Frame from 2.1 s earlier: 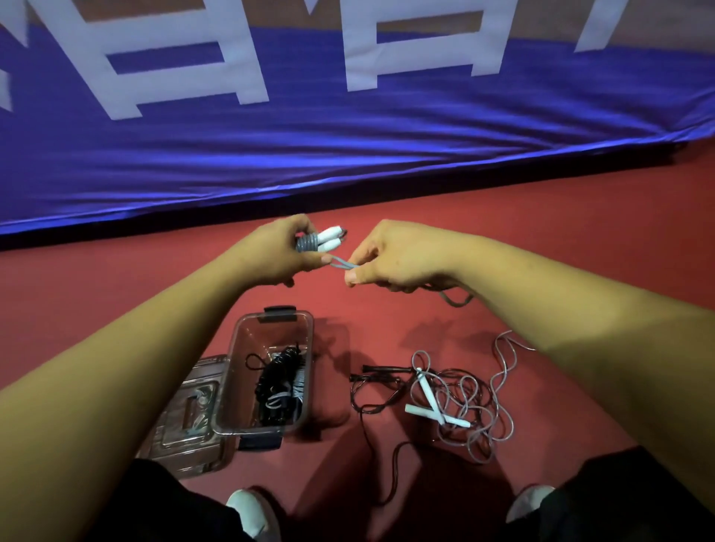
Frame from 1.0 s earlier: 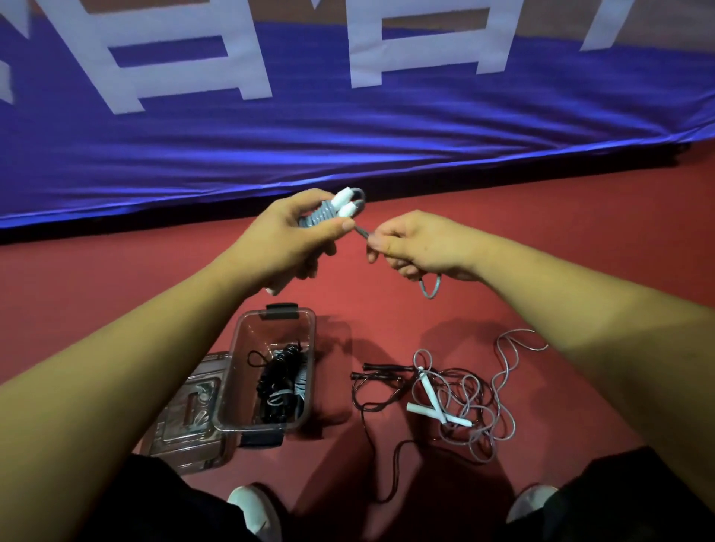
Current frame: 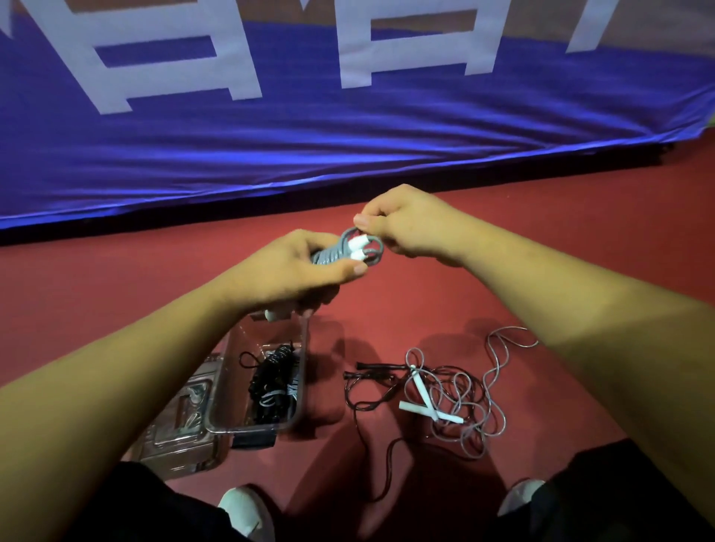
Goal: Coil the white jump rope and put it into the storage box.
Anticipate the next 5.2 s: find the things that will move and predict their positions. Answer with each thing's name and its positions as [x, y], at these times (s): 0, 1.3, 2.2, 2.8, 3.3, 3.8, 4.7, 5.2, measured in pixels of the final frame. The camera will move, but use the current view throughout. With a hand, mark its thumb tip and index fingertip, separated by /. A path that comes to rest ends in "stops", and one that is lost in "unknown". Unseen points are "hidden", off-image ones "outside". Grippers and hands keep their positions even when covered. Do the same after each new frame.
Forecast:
white-handled gray jump rope: [331, 256] [330, 277] [323, 265] [308, 246] [313, 260] [308, 262] [309, 267] [300, 272]
left hand: [374, 271]/[352, 277] [329, 292]/[338, 275] [341, 208]/[356, 214] [314, 185]/[343, 191] [331, 201]/[349, 211] [314, 192]/[342, 222] [334, 203]/[349, 226] [331, 211]/[347, 233]
right hand: [350, 217]/[367, 240] [335, 255]/[357, 272] [352, 190]/[368, 200] [358, 179]/[336, 177] [356, 188]/[355, 191] [342, 207]/[345, 198] [348, 204]/[347, 196] [341, 212]/[337, 211]

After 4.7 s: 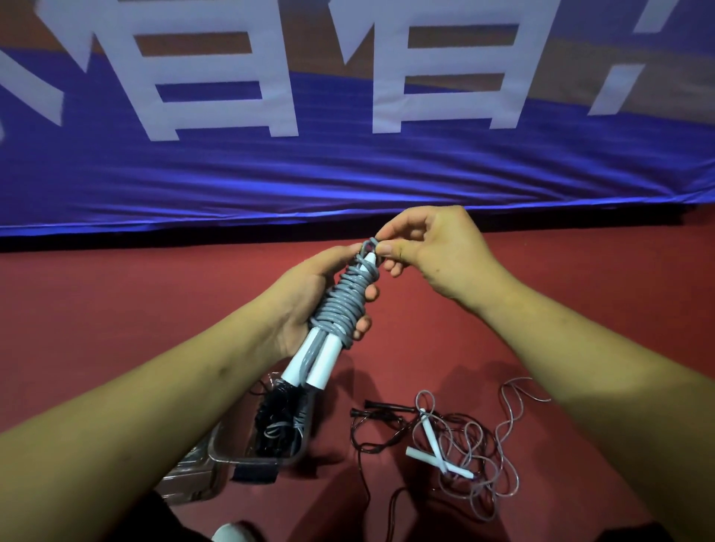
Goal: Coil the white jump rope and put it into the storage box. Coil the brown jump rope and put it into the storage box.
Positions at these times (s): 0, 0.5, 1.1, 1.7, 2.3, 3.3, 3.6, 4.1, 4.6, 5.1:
white-handled gray jump rope: [341, 308] [333, 313] [332, 317] [323, 304] [317, 327] [275, 378] [284, 380] stops
dark brown jump rope: [381, 421] [381, 421] [381, 421] [381, 421] [381, 421] [381, 421] [371, 413] [378, 420] [409, 341] [448, 327]
left hand: [369, 248]/[380, 271] [365, 255]/[378, 277] [373, 264]/[383, 285] [353, 249]/[378, 279] [348, 252]/[359, 287] [289, 371]/[281, 355] [293, 384]/[281, 377] [281, 338]/[286, 334] [390, 344]/[389, 319] [429, 332]/[407, 264]
right hand: [380, 250]/[381, 242] [373, 257]/[370, 256] [376, 267]/[367, 260] [368, 260]/[366, 251] [357, 278]/[355, 275] [375, 341]/[376, 349] [384, 403]/[386, 401] [394, 420]/[395, 419] [418, 337]/[420, 329] [440, 326]/[434, 313]

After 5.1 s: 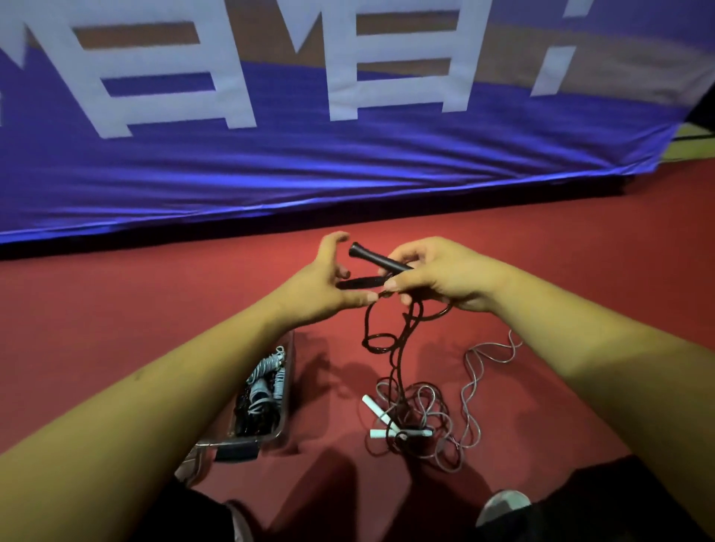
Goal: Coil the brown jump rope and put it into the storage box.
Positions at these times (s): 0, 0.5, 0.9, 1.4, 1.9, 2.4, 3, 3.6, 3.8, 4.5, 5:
dark brown jump rope: [388, 285] [374, 270] [366, 277] [337, 256] [339, 230] [320, 243] [324, 269] [328, 283] [327, 271] [332, 280] [333, 273]
left hand: [378, 296]/[357, 238] [340, 273]/[337, 273] [349, 283]/[358, 227] [293, 247]/[281, 253] [302, 233]/[303, 252] [304, 290]/[280, 259] [326, 288]/[318, 290] [335, 294]/[325, 292] [326, 291]/[321, 289] [338, 310]/[321, 314] [339, 299]/[325, 304]
right hand: [387, 289]/[382, 279] [378, 258]/[377, 262] [360, 258]/[365, 282] [401, 294]/[390, 292] [351, 264]/[349, 274] [359, 240]/[353, 248] [372, 266]/[370, 277] [352, 300]/[342, 275] [346, 272]/[352, 283] [335, 273]/[337, 268] [344, 261]/[344, 265]

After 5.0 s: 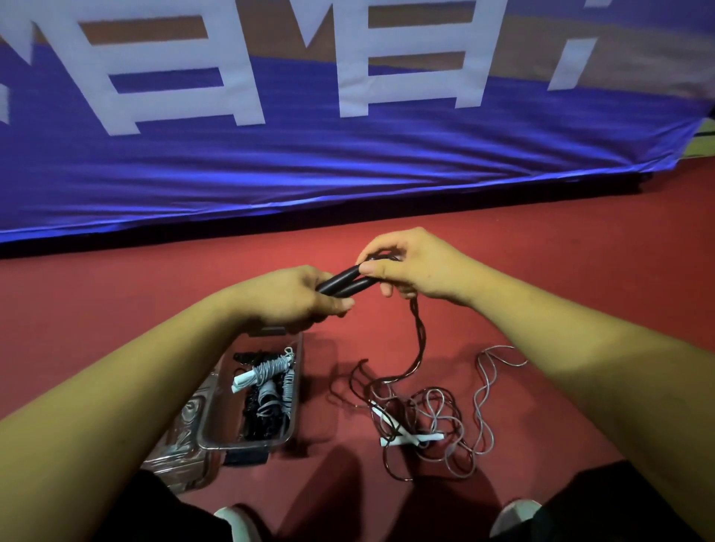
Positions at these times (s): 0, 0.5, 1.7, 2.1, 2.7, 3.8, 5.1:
dark brown jump rope: [352, 282] [352, 267] [281, 205] [288, 221] [219, 202] [354, 307] [366, 334]
left hand: [354, 306]/[339, 312] [342, 291]/[339, 300] [283, 182]/[298, 204] [279, 193]/[313, 196] [234, 185]/[231, 201] [351, 339]/[343, 334] [362, 356]/[352, 353]
right hand: [360, 266]/[360, 270] [385, 236]/[374, 248] [342, 233]/[345, 240] [313, 270]/[314, 291] [300, 301]/[296, 311] [369, 251]/[371, 253] [353, 290]/[360, 302]

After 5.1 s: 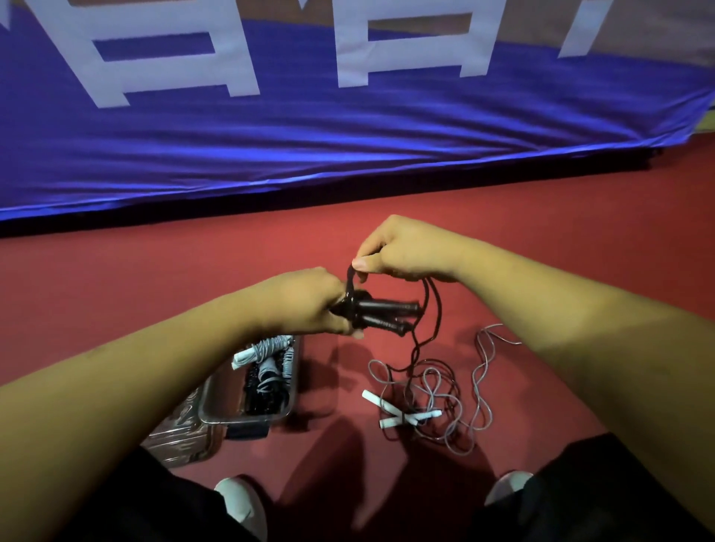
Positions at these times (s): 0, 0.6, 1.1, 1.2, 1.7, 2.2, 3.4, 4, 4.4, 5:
dark brown jump rope: [364, 310] [327, 226] [330, 274] [343, 297] [362, 263] [286, 204] [314, 206] [296, 239] [353, 285] [347, 225]
white-handled gray jump rope: [422, 409] [422, 409] [422, 409] [422, 409] [422, 409] [422, 409] [400, 405] [385, 426] [396, 400] [399, 382]
left hand: [359, 332]/[349, 328] [340, 248]/[341, 223] [316, 295]/[317, 278] [336, 323]/[328, 306] [368, 289]/[365, 267] [292, 228]/[281, 209] [323, 230]/[318, 199] [278, 253]/[285, 229] [365, 300]/[349, 291] [363, 247]/[369, 198]
right hand: [350, 264]/[358, 276] [343, 259]/[347, 270] [357, 276]/[361, 286] [354, 279]/[360, 277] [373, 247]/[366, 252] [346, 260]/[338, 281] [350, 260]/[345, 280] [331, 273]/[323, 277] [353, 230]/[359, 243] [360, 249]/[358, 266]

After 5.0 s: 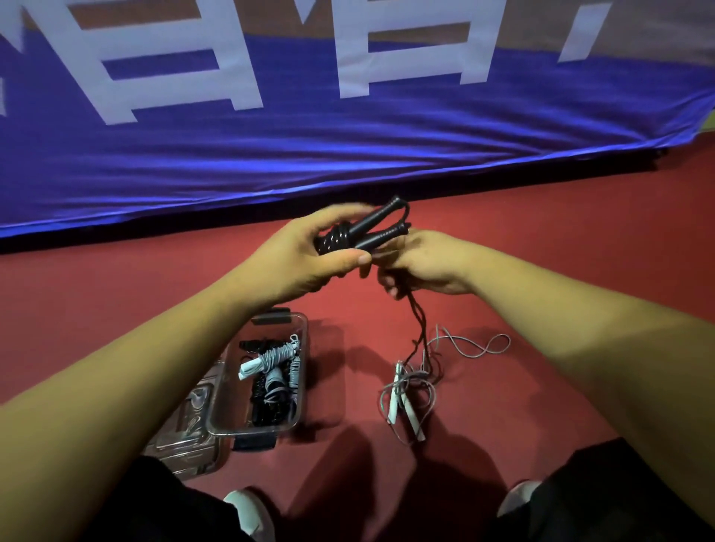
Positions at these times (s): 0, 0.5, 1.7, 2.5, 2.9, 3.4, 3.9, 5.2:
dark brown jump rope: [351, 236] [312, 241] [346, 227] [309, 257] [352, 301] [325, 198] [255, 183] [266, 179]
white-handled gray jump rope: [407, 394] [402, 406] [407, 370] [388, 401] [404, 379] [379, 364] [389, 409] [407, 373]
left hand: [368, 258]/[372, 208] [314, 259]/[303, 233] [368, 246]/[357, 249] [317, 286]/[309, 252] [360, 329]/[338, 308] [344, 208]/[342, 188] [277, 179]/[261, 184] [293, 187]/[274, 185]
right hand: [364, 258]/[363, 276] [335, 289]/[335, 295] [366, 236]/[369, 253] [352, 291]/[356, 295] [345, 258]/[351, 270] [348, 258]/[353, 283] [367, 332]/[371, 336] [363, 234]/[354, 216]

